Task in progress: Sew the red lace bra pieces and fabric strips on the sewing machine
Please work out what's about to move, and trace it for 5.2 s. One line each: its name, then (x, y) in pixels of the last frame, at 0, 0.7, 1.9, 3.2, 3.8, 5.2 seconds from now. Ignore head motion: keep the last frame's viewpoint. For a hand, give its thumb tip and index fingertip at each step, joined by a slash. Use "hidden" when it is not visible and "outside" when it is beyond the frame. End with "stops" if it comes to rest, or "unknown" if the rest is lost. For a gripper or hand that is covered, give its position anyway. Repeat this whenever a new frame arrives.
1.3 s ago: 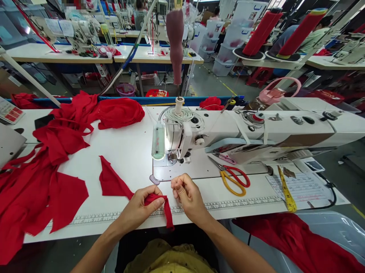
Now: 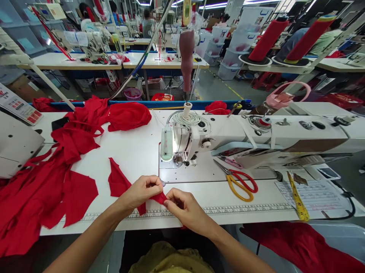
long red fabric piece with narrow middle: (159, 197) (113, 152) (163, 178) (172, 171) (174, 171) (174, 167)
left hand: (163, 189)/(160, 194) (107, 158)/(105, 156) (162, 176)/(166, 173) (174, 174)/(172, 165) (175, 176)/(174, 166) (163, 178)/(176, 175)
right hand: (165, 201)/(170, 208) (122, 154)/(118, 158) (176, 175)/(174, 168) (185, 178)/(175, 172) (186, 179)/(178, 176) (191, 168)/(187, 171)

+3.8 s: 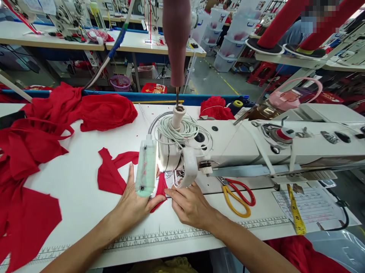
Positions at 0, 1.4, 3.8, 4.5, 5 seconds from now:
long red fabric piece with narrow middle: (161, 186) (162, 180) hidden (138, 192) (122, 202)
scissors with red and yellow handles: (233, 191) (233, 191) (233, 191) (230, 191) (216, 207)
left hand: (163, 194)/(162, 179) (147, 196)/(163, 190) unknown
right hand: (175, 196)/(166, 192) (182, 182)/(177, 184) (185, 181)/(176, 178) (246, 200)/(233, 184) (218, 209)/(217, 201)

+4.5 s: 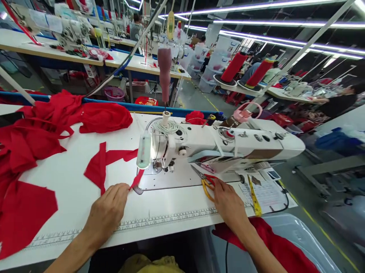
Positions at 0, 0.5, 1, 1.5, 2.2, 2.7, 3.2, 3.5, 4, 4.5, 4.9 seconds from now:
long red fabric piece with narrow middle: (134, 180) (122, 184) (125, 191) (131, 192) (138, 209) (135, 203) (138, 204) (120, 223) (145, 208) (147, 210) (145, 224)
scissors with red and yellow handles: (208, 182) (196, 192) (158, 200) (194, 195) (206, 186) stops
left hand: (125, 191)/(129, 189) (130, 184)/(127, 192) (131, 192)/(128, 202) (131, 193)/(124, 202) (139, 197)/(128, 220) (135, 201)/(133, 207) (139, 202)/(134, 209) (105, 224)/(98, 230) (99, 208)/(102, 204) (148, 229)/(151, 212) (145, 242)/(148, 228)
right hand: (219, 188)/(210, 176) (197, 194)/(197, 188) (156, 201)/(167, 198) (187, 198)/(194, 193) (172, 195)/(166, 188) (140, 194)/(142, 202) (137, 193)/(141, 198) (128, 253)/(137, 237) (194, 199)/(197, 205) (166, 213)/(157, 208) (155, 230)/(150, 220)

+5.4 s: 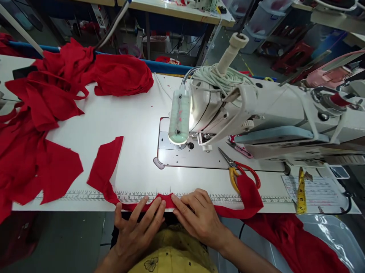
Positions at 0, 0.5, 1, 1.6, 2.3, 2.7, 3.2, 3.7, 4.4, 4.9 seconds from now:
long red fabric piece with narrow middle: (165, 200) (165, 200) (164, 200) (165, 199) (170, 189) (174, 196) (167, 185) (153, 184) (148, 185) (139, 186)
left hand: (162, 213)/(166, 203) (158, 213)/(165, 204) (156, 212)/(164, 204) (155, 200)/(150, 191) (170, 188)/(167, 197) (182, 192)/(171, 196) (166, 189)/(166, 181) (152, 184)/(153, 181) (145, 186)/(146, 186) (132, 177)/(135, 179)
right hand: (177, 207)/(171, 196) (177, 206)/(170, 197) (177, 206)/(169, 196) (178, 204)/(174, 189) (176, 189)/(170, 168) (175, 203)/(171, 168) (168, 186)/(164, 162) (158, 181)/(158, 187) (150, 183)/(154, 191) (148, 186)/(147, 190)

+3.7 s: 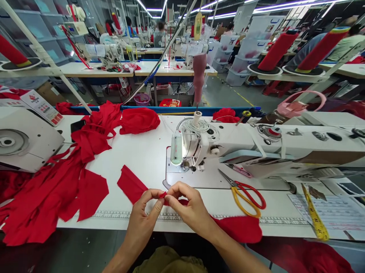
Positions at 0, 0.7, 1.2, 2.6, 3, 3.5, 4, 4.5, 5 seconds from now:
long red fabric piece with narrow middle: (164, 198) (161, 198) (155, 200) (161, 194) (162, 195) (162, 195) (163, 195) (167, 188) (176, 181)
scissors with red and yellow handles: (242, 192) (242, 192) (242, 192) (242, 193) (188, 202) (183, 203) (186, 205) (239, 188) (241, 186)
left hand: (164, 197)/(164, 197) (159, 199)/(159, 201) (150, 192)/(151, 195) (152, 187)/(155, 191) (154, 187)/(156, 191) (155, 188)/(157, 191) (157, 187)/(158, 191) (162, 180)/(163, 185) (148, 190)/(148, 172)
right hand: (168, 195)/(169, 200) (162, 197)/(165, 203) (161, 200)/(160, 204) (243, 194)/(243, 194) (185, 213)/(192, 203) (172, 209)/(187, 205) (177, 206)/(193, 208) (240, 189)/(239, 187) (227, 203)/(209, 193)

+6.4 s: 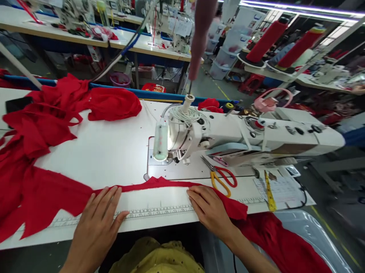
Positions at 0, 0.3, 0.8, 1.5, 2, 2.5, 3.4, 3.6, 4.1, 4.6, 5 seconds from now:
left hand: (126, 210)/(124, 188) (125, 210)/(125, 188) (144, 187)/(158, 182) (149, 181)/(153, 178) (145, 193)/(153, 178) (143, 194)/(153, 177) (140, 193)/(149, 174) (125, 201)/(132, 188) (111, 207)/(118, 198) (113, 207)/(120, 197) (121, 204)/(123, 192)
right hand: (193, 197)/(185, 192) (199, 199)/(191, 192) (170, 185)/(161, 182) (166, 183)/(160, 178) (169, 189)/(161, 178) (170, 189)/(161, 178) (169, 188)/(161, 178) (182, 188)/(175, 181) (191, 193)/(184, 184) (212, 203)/(209, 193) (211, 202)/(204, 197)

